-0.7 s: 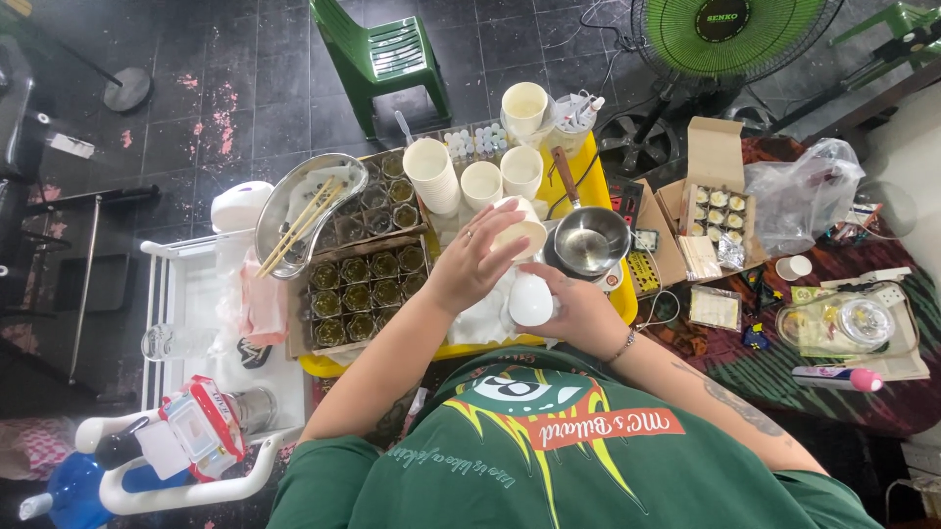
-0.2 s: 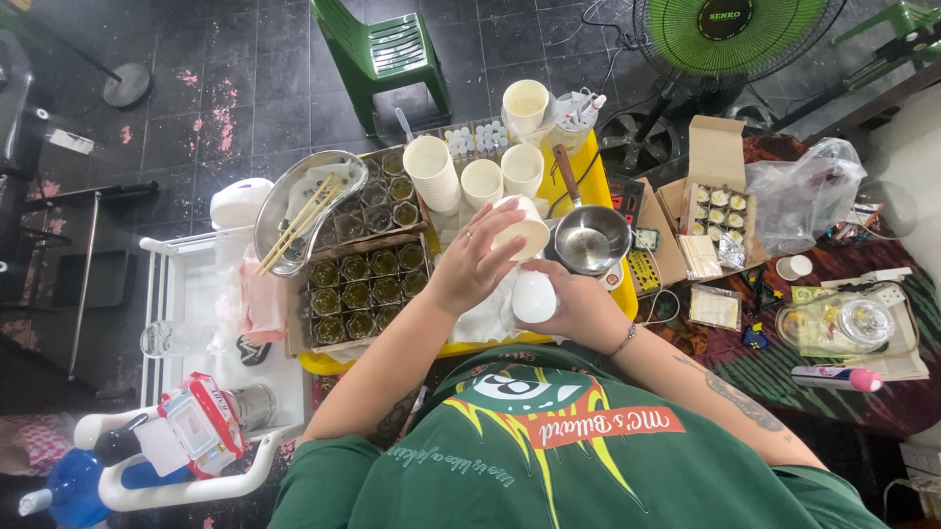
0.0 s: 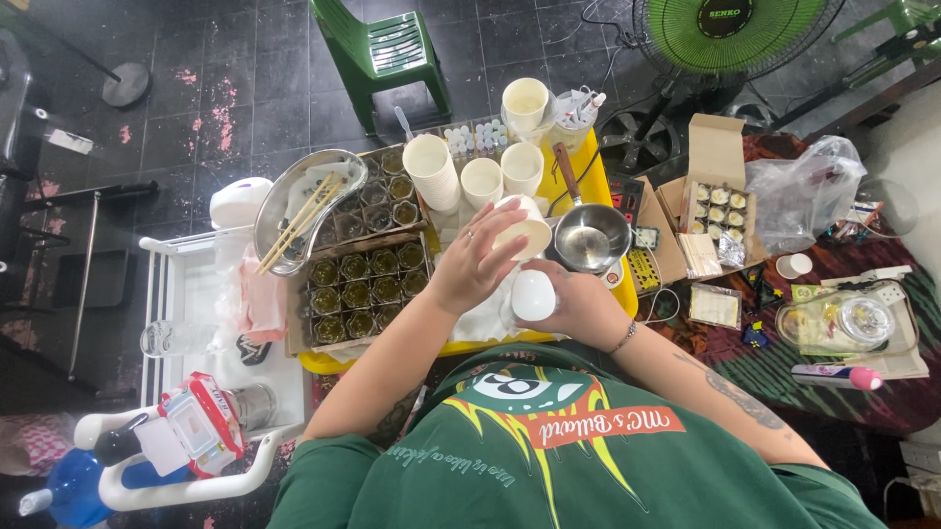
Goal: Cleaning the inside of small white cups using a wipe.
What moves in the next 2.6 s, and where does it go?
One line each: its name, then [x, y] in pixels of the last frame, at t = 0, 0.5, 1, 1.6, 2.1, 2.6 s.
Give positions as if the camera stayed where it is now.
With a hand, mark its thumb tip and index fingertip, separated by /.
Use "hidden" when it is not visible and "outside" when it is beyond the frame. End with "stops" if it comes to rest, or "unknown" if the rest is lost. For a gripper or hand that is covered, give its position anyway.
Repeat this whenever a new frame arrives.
white paper cup: [520, 231] [495, 242] [522, 294] [515, 313] [507, 294] [484, 280]
crumpled white wipe: hidden [599, 278] [591, 307] [580, 345] hidden hidden
left hand: [521, 259]/[529, 238] [510, 260]/[474, 213] [533, 325]/[522, 253] [534, 355]/[500, 261] [519, 312]/[508, 268] [483, 273]/[475, 252]
right hand: [520, 327]/[526, 269] [604, 307]/[607, 214] [549, 293]/[526, 280] [560, 370]/[556, 358] [537, 326]/[515, 312] [511, 371]/[480, 297]

